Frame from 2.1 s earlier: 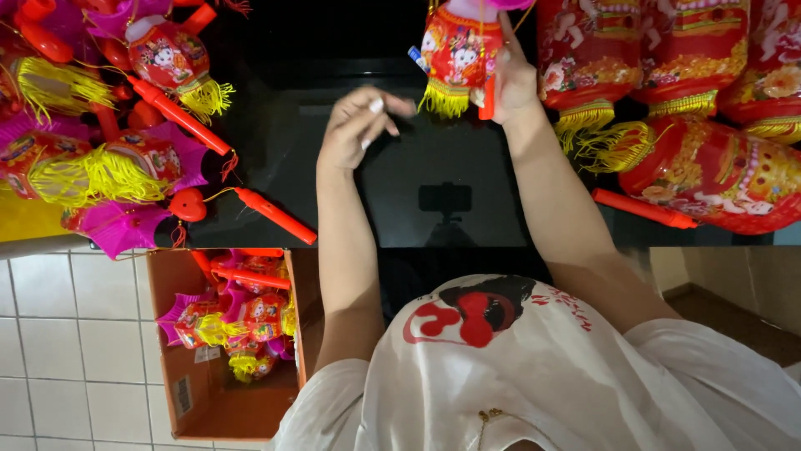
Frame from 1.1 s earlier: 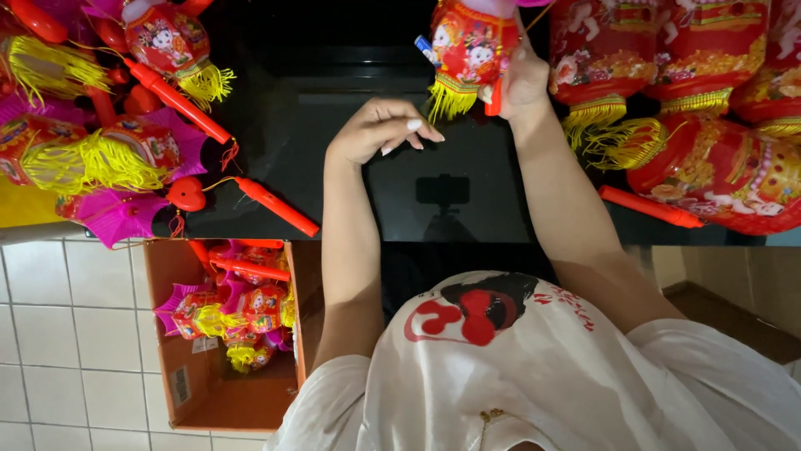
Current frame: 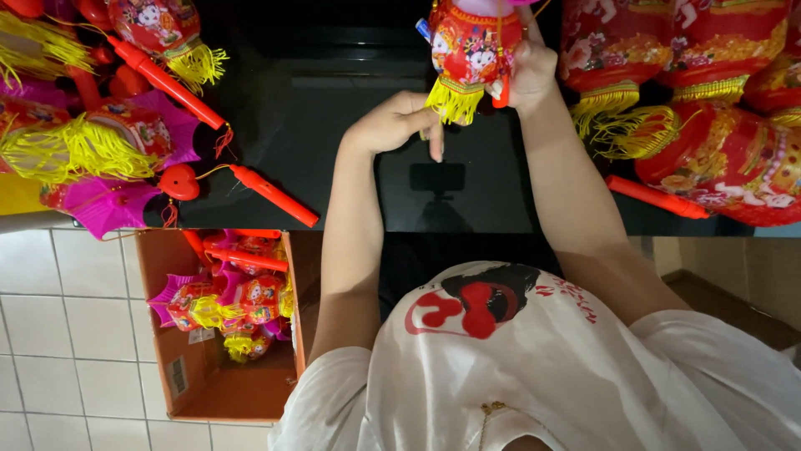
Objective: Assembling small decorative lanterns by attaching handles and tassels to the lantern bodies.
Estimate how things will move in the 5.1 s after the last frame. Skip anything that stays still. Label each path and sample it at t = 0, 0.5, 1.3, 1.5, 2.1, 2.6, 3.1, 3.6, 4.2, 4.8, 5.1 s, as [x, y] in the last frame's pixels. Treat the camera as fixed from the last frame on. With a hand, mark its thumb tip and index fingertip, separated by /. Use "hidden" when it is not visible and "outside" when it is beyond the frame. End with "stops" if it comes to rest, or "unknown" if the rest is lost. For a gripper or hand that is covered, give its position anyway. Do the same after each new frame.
small red lantern with magenta roof and yellow tassel: [473, 46] [456, 34] [449, 34] [426, 65] [391, 64] [392, 63] [390, 65] [393, 66] [416, 88] [438, 204] [434, 190]
red plastic lantern handle: [502, 88] [496, 79] [495, 56] [480, 76] [498, 67] [492, 54] [486, 61] [488, 59] [478, 69] [509, 179] [507, 176]
left hand: [443, 114]/[444, 139] [404, 80]/[367, 17] [427, 96]/[357, 30] [430, 104]/[393, 38] [400, 93]/[379, 52] [400, 94]/[387, 54] [396, 94]/[387, 55] [397, 96]/[390, 56] [430, 133]/[380, 53] [412, 201]/[414, 173] [441, 231]/[419, 136]
right hand: [516, 55]/outside [486, 48]/outside [461, 64]/outside [444, 95]/outside [515, 37]/[463, 39] [503, 38]/[464, 40] [489, 51]/[461, 51] [490, 47]/[459, 46] [461, 88]/[461, 59] [498, 198]/[496, 208] [511, 212]/[495, 167]

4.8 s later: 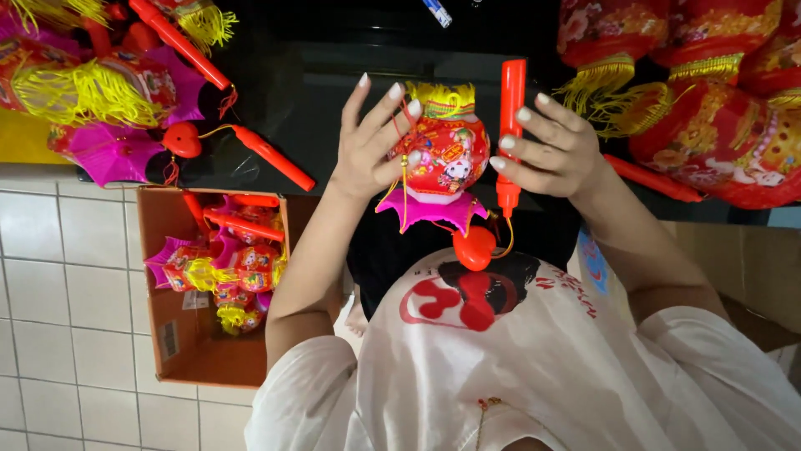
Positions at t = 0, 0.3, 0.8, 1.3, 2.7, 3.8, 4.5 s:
small red lantern with magenta roof and yellow tassel: [439, 153] [437, 138] [413, 74] [431, 66] [451, 121] [298, 15] [298, 15]
red plastic lantern handle: [511, 132] [509, 128] [506, 73] [509, 71] [519, 121] [453, 29] [427, 7]
left hand: [414, 151]/[418, 119] [441, 181]/[424, 80] [375, 110]/[416, 73] [439, 105]/[392, 45] [458, 156]/[434, 99] outside outside
right hand: [500, 153]/[496, 159] [511, 165]/[498, 119] [521, 68]/[482, 58] [518, 78]/[505, 59] [506, 148]/[514, 106] [453, 21]/[442, 16] [453, 17]/[443, 38]

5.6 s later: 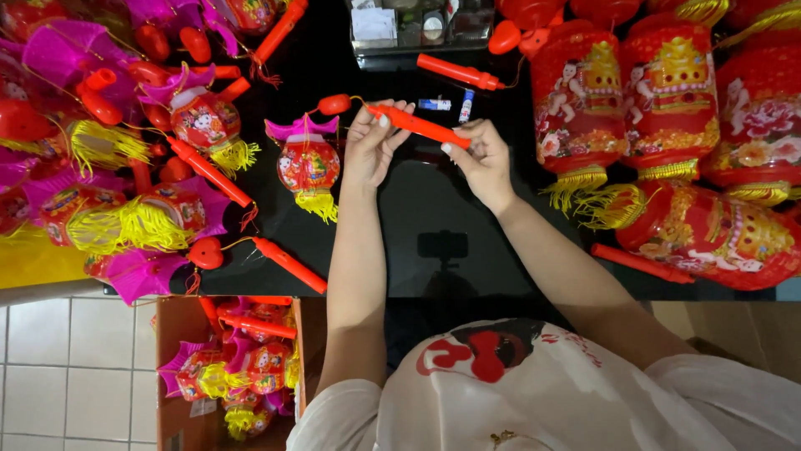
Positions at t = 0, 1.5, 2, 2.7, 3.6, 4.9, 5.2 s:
red plastic lantern handle: [421, 127] [443, 113] [393, 119] [401, 121] [421, 133] stops
blue and white battery: [467, 105] [467, 105] [467, 105] hidden hidden [456, 98] [439, 108]
left hand: [387, 119]/[389, 101] [370, 107]/[379, 106] [383, 111]/[371, 114] [394, 107]/[390, 117] [419, 125]/[410, 135] stops
right hand: [449, 146]/[457, 132] [461, 132]/[468, 128] [440, 146]/[444, 138] [447, 117]/[433, 104] [454, 107]/[457, 99] [454, 109]/[464, 86] [438, 116]/[445, 98]

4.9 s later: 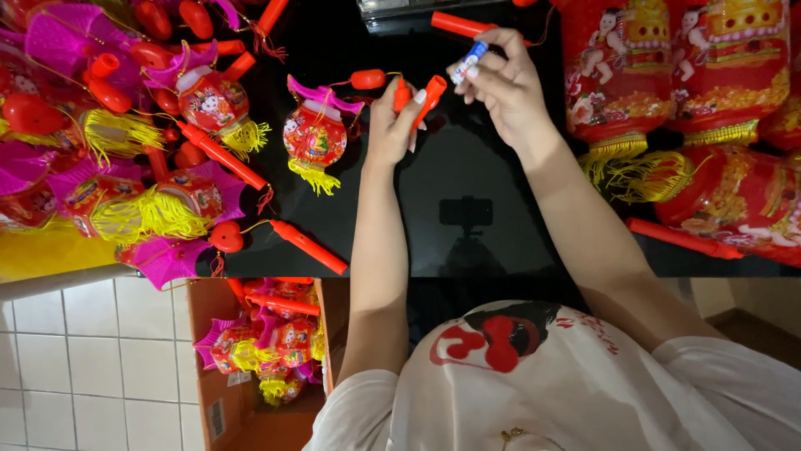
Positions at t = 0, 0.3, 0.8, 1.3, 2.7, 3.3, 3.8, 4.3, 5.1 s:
red plastic lantern handle: [425, 103] [427, 105] [447, 89] [439, 94] [435, 88] [438, 88] [440, 98] stops
blue and white battery: [468, 61] [449, 75] [462, 52] [421, 75] hidden hidden hidden hidden hidden
left hand: [423, 94]/[416, 108] [425, 95]/[418, 108] [389, 78]/[414, 85] [387, 70]/[390, 75] [409, 70]/[409, 45] [415, 74]/[414, 52] [415, 83]/[414, 54] stops
right hand: [466, 74]/[478, 46] [448, 83]/[455, 62] [446, 84]/[442, 70] [436, 98]/[427, 86] [437, 101]/[437, 80] [440, 96]/[439, 73] [447, 91]/[433, 85] [438, 96]/[444, 94] [447, 88]/[427, 107]

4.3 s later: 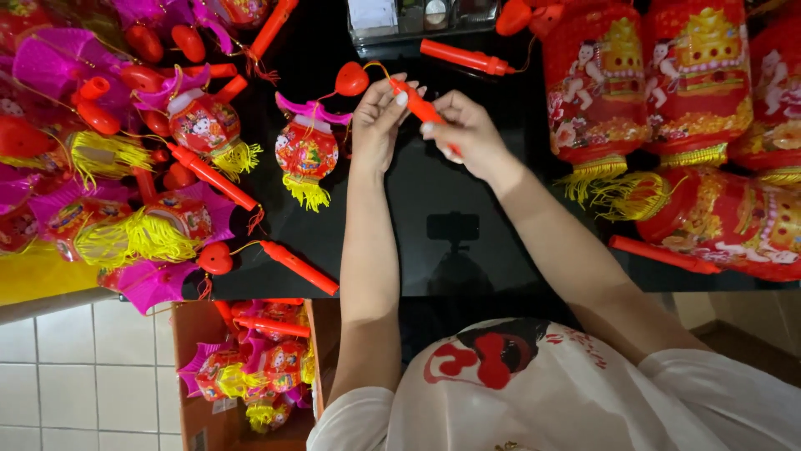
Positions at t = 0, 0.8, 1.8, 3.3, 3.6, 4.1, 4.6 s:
red plastic lantern handle: [427, 116] [428, 119] [428, 124] [430, 135] [425, 125] [429, 134] [431, 135]
left hand: [405, 99]/[404, 79] [405, 105]/[403, 82] [406, 107]/[403, 88] [405, 113]/[403, 96] stops
right hand: [429, 117]/[434, 115] [437, 109]/[419, 127] [422, 130]/[432, 123] [429, 119]/[419, 132] [414, 133]/[417, 126] [425, 118]/[407, 135] [426, 119]/[412, 136]

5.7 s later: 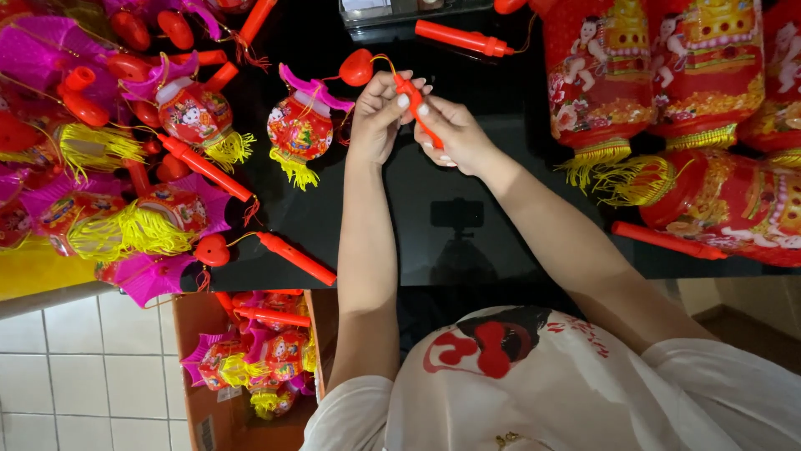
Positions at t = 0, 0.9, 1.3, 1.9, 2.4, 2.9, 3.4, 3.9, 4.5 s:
small red lantern with magenta roof and yellow tassel: [300, 128] [352, 109] [419, 133] [423, 135] [450, 107] [442, 94] [432, 100] [425, 108] [427, 113]
red plastic lantern handle: [419, 113] [456, 106] [484, 115] [472, 118] [491, 102] [484, 89] [476, 93] [473, 103] [472, 106]
left hand: [408, 98]/[409, 78] [378, 116]/[330, 58] [387, 129]/[395, 115] [399, 135]/[395, 118] [443, 94]/[436, 82] [426, 95]/[424, 67] [418, 105]/[422, 76] [399, 101]/[417, 91] [411, 113]/[426, 104]
right hand: [422, 105]/[409, 120] [452, 100]/[437, 81] [488, 101]/[459, 90] [472, 106]/[453, 96] [491, 86]/[477, 72] [488, 72]/[475, 57] [476, 80]/[464, 63] [473, 88]/[461, 76] [473, 93]/[463, 82]

